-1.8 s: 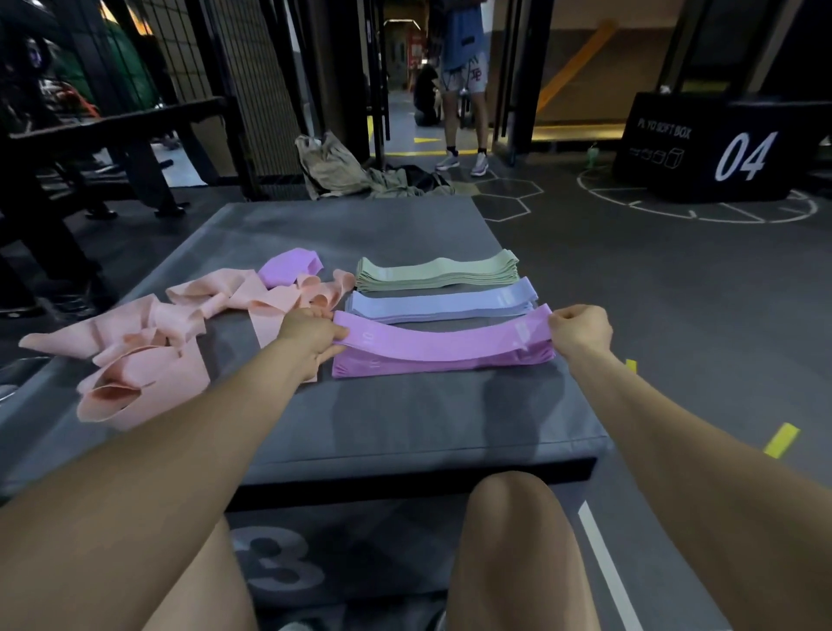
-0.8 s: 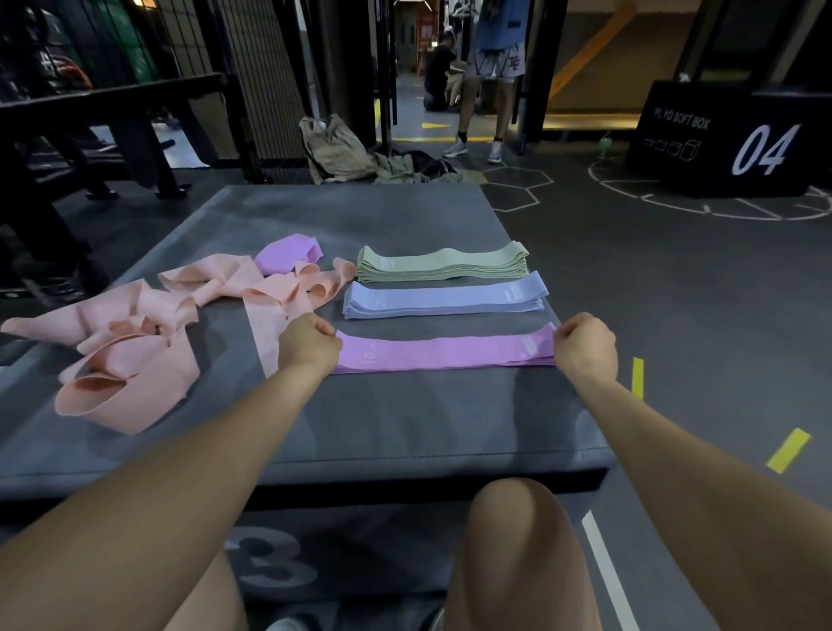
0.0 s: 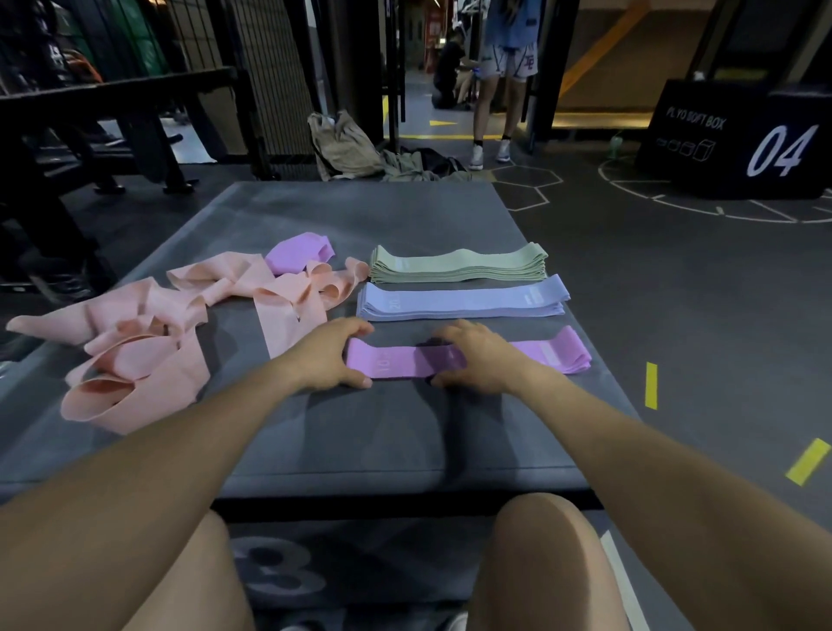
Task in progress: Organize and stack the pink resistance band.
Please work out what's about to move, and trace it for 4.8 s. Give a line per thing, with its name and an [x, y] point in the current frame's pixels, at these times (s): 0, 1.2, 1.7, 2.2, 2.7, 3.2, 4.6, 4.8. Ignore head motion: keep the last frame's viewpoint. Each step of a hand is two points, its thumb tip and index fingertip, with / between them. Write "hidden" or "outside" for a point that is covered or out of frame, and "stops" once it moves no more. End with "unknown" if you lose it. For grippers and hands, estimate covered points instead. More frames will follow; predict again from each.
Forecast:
purple resistance band: [449, 358] [439, 355] [466, 356] [473, 356] [446, 360] stops
purple resistance band: [299, 252] [299, 252] [299, 252] [299, 252] [299, 252] [287, 248] [208, 263] [233, 338]
left hand: [370, 381]/[370, 326] [365, 385]/[364, 327] [465, 374]/[458, 320] [463, 372]/[461, 338] [369, 303]/[372, 285] [250, 263]/[252, 248] [211, 229]/[204, 216] [220, 296]/[221, 299]
right hand: [431, 380]/[431, 336] [411, 376]/[413, 338] [515, 376]/[510, 328] [526, 373]/[521, 341] [412, 303]/[411, 284] [297, 258]/[302, 247] [237, 213]/[230, 227] [252, 290]/[258, 302]

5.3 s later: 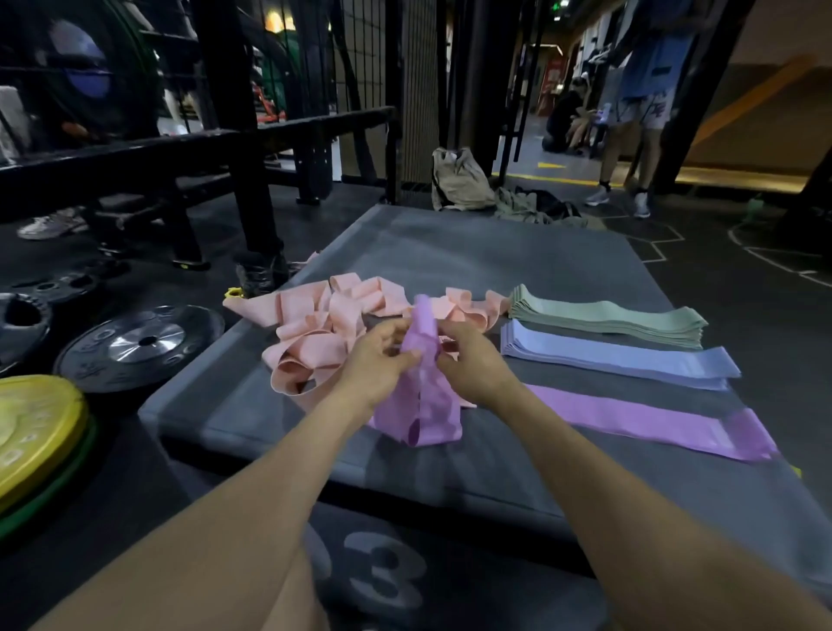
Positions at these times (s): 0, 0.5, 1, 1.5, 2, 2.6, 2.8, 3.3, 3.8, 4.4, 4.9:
purple resistance band: [421, 384] [418, 377] [412, 389] [418, 378] [447, 303] [515, 326] [535, 351] [603, 394] [614, 418] [607, 418] [631, 421]
left hand: [419, 351]/[418, 323] [402, 345]/[406, 326] [404, 337]/[403, 326] [412, 317]/[417, 318] [445, 311]/[439, 300] [438, 369]/[416, 368] [439, 388]/[422, 379] [491, 358]/[493, 348] [514, 378]/[510, 365] [503, 375]/[504, 368] [499, 371]/[504, 371]
right hand: [442, 350]/[428, 331] [449, 327]/[448, 345] [410, 336]/[407, 334] [419, 316]/[417, 312] [482, 196]/[481, 202] [640, 253]/[637, 256] [688, 303]/[675, 303] [772, 393]/[754, 388] [780, 434]/[767, 423] [637, 402]/[633, 385] [555, 421]/[554, 388]

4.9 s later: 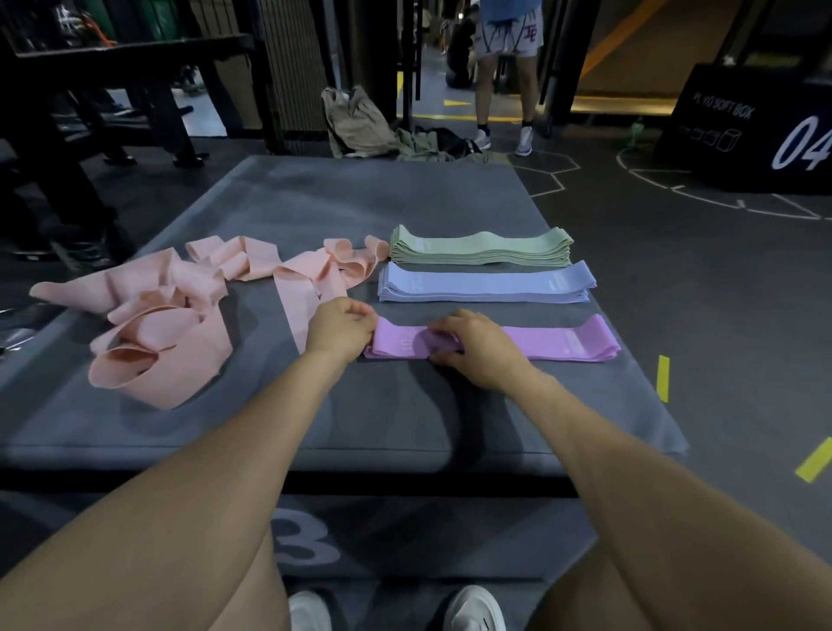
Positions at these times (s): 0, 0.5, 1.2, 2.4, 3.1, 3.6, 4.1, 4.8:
purple resistance band: [504, 342] [508, 342] [512, 339] [523, 341] [343, 304] stops
pink resistance band: [161, 358] [161, 358] [161, 358] [161, 358] [161, 358] [192, 349] [193, 356] [195, 326]
pink resistance band: hidden hidden hidden hidden hidden hidden [158, 291] [179, 289]
pink resistance band: [315, 280] [315, 280] [315, 280] [315, 280] [315, 280] [315, 280] [315, 280] [293, 283]
left hand: [372, 317]/[374, 315] [376, 311]/[367, 301] [394, 359]/[394, 314] [495, 354]/[505, 341] [269, 328]/[273, 301] [203, 352]/[187, 320] [162, 347]/[152, 338] [209, 296]/[206, 279]
right hand: [430, 356]/[430, 324] [434, 355]/[431, 324] [437, 356]/[436, 319] [573, 338]/[572, 330] [316, 327]/[315, 303] [271, 334]/[283, 314] [188, 330]/[189, 342] [305, 360]/[305, 319]

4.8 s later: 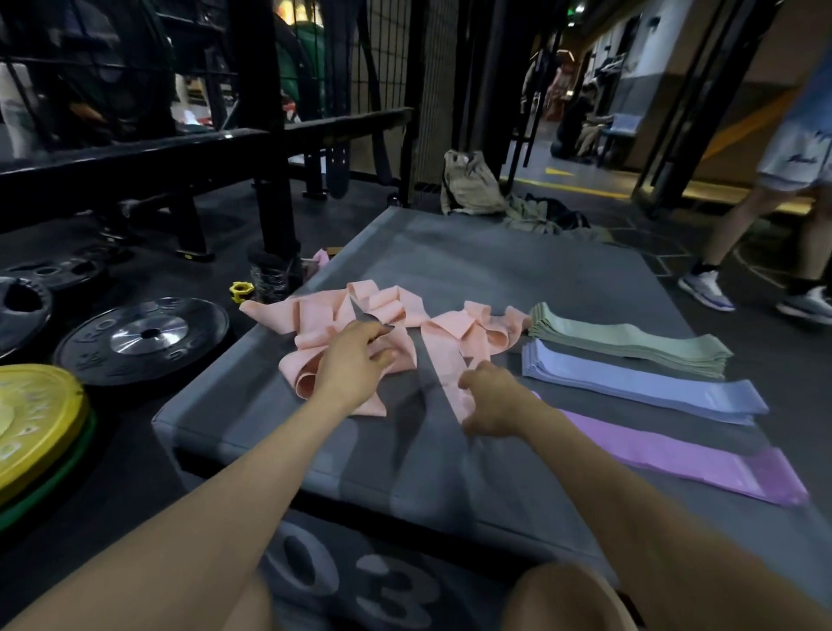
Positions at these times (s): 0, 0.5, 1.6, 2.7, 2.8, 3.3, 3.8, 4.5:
pink resistance band: [358, 364] [382, 313] [402, 183] [357, 263] [354, 265] [357, 279] [358, 284] [376, 191]
pink resistance band: [394, 346] [367, 373] [365, 313] [397, 282] [397, 255] [420, 187] [403, 305] [403, 305]
pink resistance band: [462, 349] [457, 336] [487, 327] stops
left hand: [393, 348]/[389, 331] [407, 299]/[400, 294] [411, 137]/[409, 131] [352, 206]/[351, 208] [356, 212]/[354, 211] [359, 233]/[355, 239] [363, 218]/[360, 219] [363, 136]/[372, 138]
right hand: [461, 425]/[459, 382] [472, 292]/[456, 293] [444, 167]/[438, 163] [415, 278]/[418, 282] [417, 243]/[413, 247] [461, 174]/[459, 175] [455, 253]/[452, 241] [411, 177]/[403, 181]

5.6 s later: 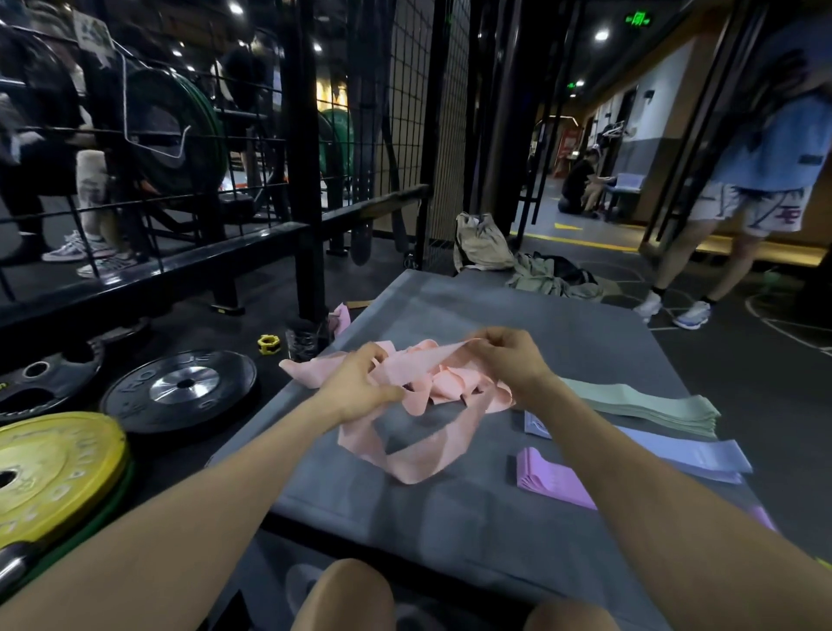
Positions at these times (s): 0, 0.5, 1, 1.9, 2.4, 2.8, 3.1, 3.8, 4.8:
pink resistance band: [419, 410] [424, 409] [398, 425] [360, 463] [377, 415] [375, 450] stops
pink resistance band: [449, 380] [449, 380] [449, 380] [449, 380] [449, 380] [449, 380] [449, 380] [449, 380] [416, 374]
left hand: [409, 395]/[390, 368] [386, 358]/[397, 363] [369, 383]/[348, 393] [275, 433]/[268, 418] [282, 390]/[289, 383] [260, 443]/[285, 443] [280, 424]/[264, 440] [279, 425]/[270, 418] [369, 408]/[370, 401]
right hand: [470, 346]/[461, 349] [448, 349]/[459, 362] [443, 388]/[454, 408] [458, 459]/[462, 442] [481, 420]/[472, 414] [478, 449]/[471, 454] [483, 447]/[487, 448] [484, 453]/[485, 449] [432, 413]/[419, 391]

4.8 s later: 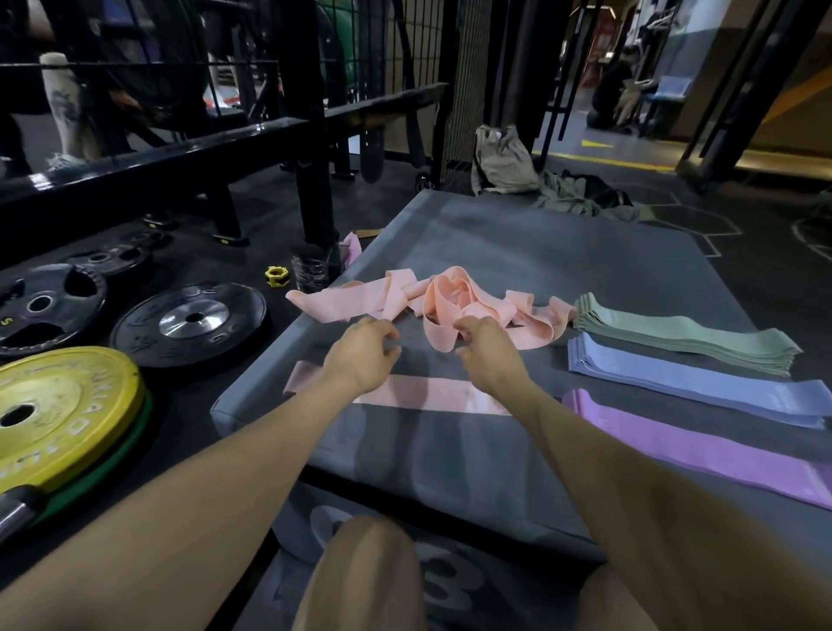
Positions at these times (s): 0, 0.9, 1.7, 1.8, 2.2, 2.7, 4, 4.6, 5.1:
pink resistance band: [452, 307] [495, 234] [484, 140] [481, 142] [457, 180] [467, 251] [472, 261] [434, 339] [413, 363]
left hand: [393, 346]/[394, 337] [483, 199]/[486, 197] [440, 125]/[446, 106] [437, 135]/[444, 115] [410, 162]/[425, 172] [405, 237]/[401, 234] [417, 255]/[391, 256] [349, 328]/[347, 322] [303, 342]/[303, 352]
right hand: [467, 351]/[450, 326] [481, 206]/[499, 187] [525, 152]/[526, 160] [520, 157]/[523, 159] [551, 185]/[536, 184] [560, 239]/[555, 242] [561, 233]/[563, 247] [545, 295]/[552, 313] [522, 335]/[527, 361]

